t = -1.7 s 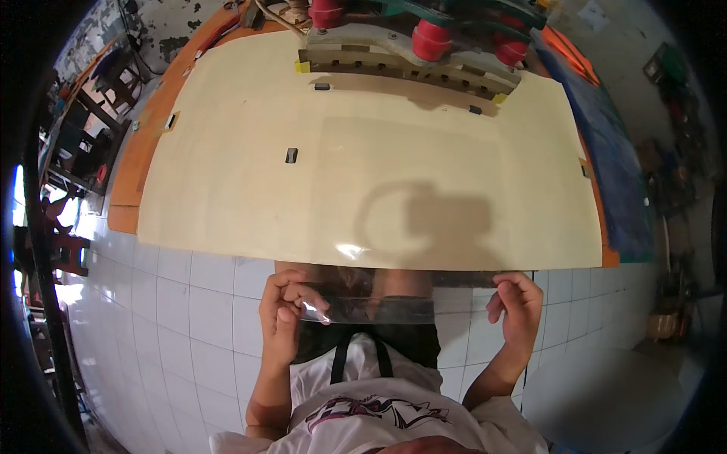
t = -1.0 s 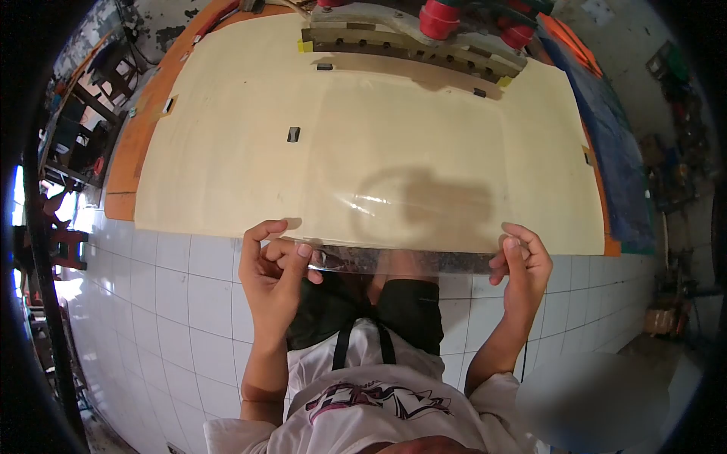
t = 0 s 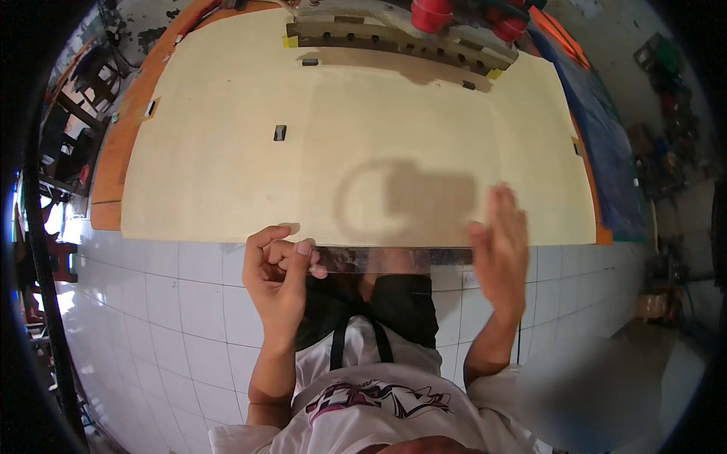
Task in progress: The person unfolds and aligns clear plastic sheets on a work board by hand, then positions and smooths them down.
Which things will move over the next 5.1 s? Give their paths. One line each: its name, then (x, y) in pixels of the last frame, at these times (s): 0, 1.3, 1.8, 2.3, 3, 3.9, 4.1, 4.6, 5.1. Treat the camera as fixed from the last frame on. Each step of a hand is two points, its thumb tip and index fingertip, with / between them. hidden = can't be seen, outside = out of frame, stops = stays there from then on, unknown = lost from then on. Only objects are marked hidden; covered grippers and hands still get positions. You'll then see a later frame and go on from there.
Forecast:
clear plastic sheet: (395, 163) (392, 163) (391, 161) (384, 155) (371, 155) stops
left hand: (303, 244)/(289, 228) (289, 247)/(274, 226) (258, 131)/(252, 124) (300, 91)/(263, 102) (302, 97)/(254, 99) (302, 94)/(256, 102) (301, 96)/(258, 103) (300, 94)/(258, 102) (301, 90)/(259, 102)
right hand: (474, 223)/(497, 189) (504, 233)/(501, 222) (506, 176)/(493, 168) (475, 129)/(468, 122) (471, 118)/(466, 109) stops

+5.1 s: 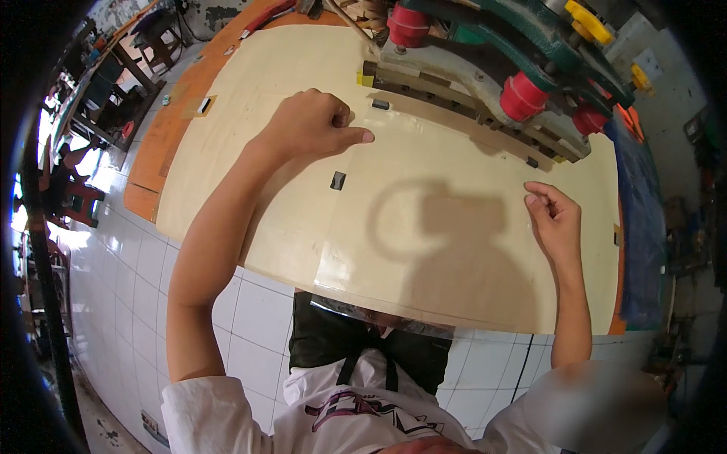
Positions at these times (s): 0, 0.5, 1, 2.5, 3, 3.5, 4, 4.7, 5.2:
left hand: (368, 137)/(322, 139) (364, 133)/(325, 137) (367, 134)/(326, 138) (367, 138)/(324, 142) (366, 139)/(327, 141) (368, 139)/(325, 143) (366, 142)/(321, 140) (359, 148)/(344, 132) (365, 158)/(368, 121)

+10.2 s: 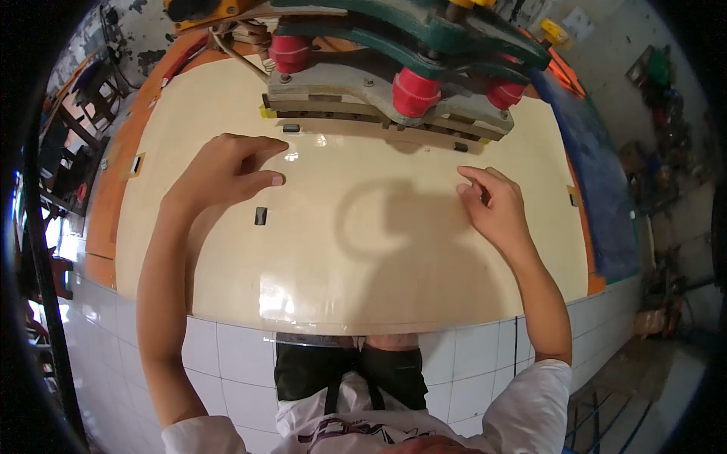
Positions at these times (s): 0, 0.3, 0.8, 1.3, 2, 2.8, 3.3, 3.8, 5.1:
left hand: (277, 183)/(279, 147) (283, 178)/(281, 148) (286, 180)/(280, 145) (285, 178)/(282, 142) (280, 178)/(280, 144) (280, 177)/(279, 144) (280, 177)/(279, 145) (287, 171)/(283, 142) outside
right hand: (464, 188)/(462, 173) (455, 196)/(463, 172) (443, 213)/(459, 169) (448, 207)/(463, 173) (449, 197)/(463, 169) stops

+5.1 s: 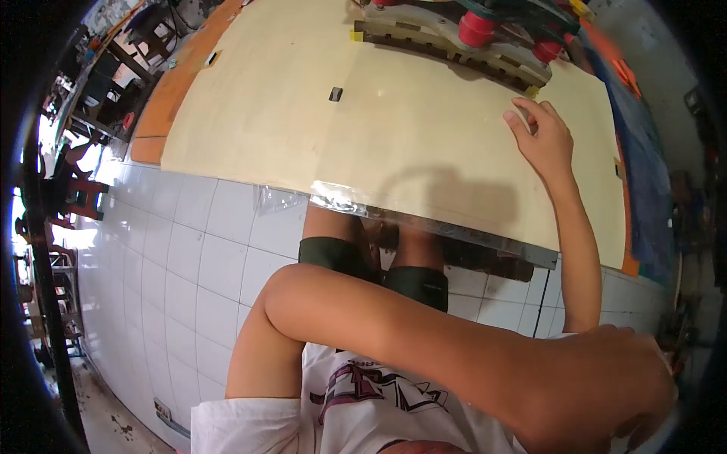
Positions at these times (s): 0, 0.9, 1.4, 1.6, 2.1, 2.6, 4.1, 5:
left hand: outside/(628, 448) (177, 442)/(144, 385) outside/(235, 435) outside/(262, 404) (165, 179)/(200, 116) (363, 61)/(364, 53) (359, 60)/(361, 49) (359, 60)/(360, 48)

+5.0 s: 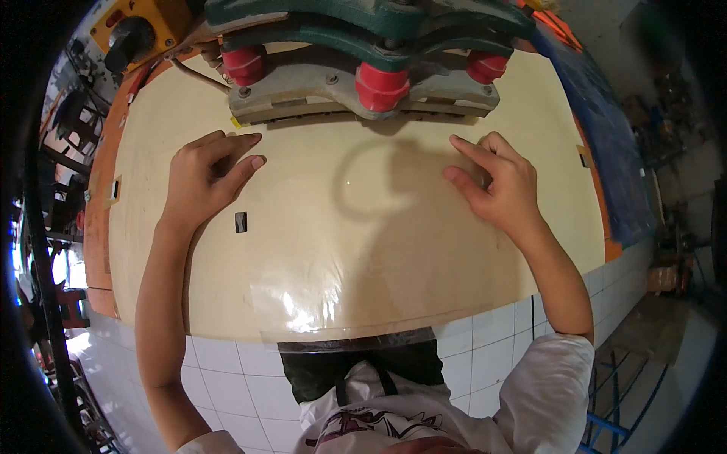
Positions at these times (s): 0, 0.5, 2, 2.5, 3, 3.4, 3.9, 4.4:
left hand: (255, 161)/(252, 139) (252, 157)/(246, 136) (232, 148)/(231, 149) (233, 150)/(229, 149) (233, 147)/(229, 149) (235, 148)/(232, 150) (236, 143)/(233, 149) (237, 142)/(234, 149)
right hand: (449, 174)/(457, 145) (476, 154)/(482, 151) (628, 205)/(628, 210) (628, 204)/(631, 210) (642, 201)/(643, 204) (641, 206)/(641, 203) (630, 245)/(626, 223) (621, 236)/(624, 214)

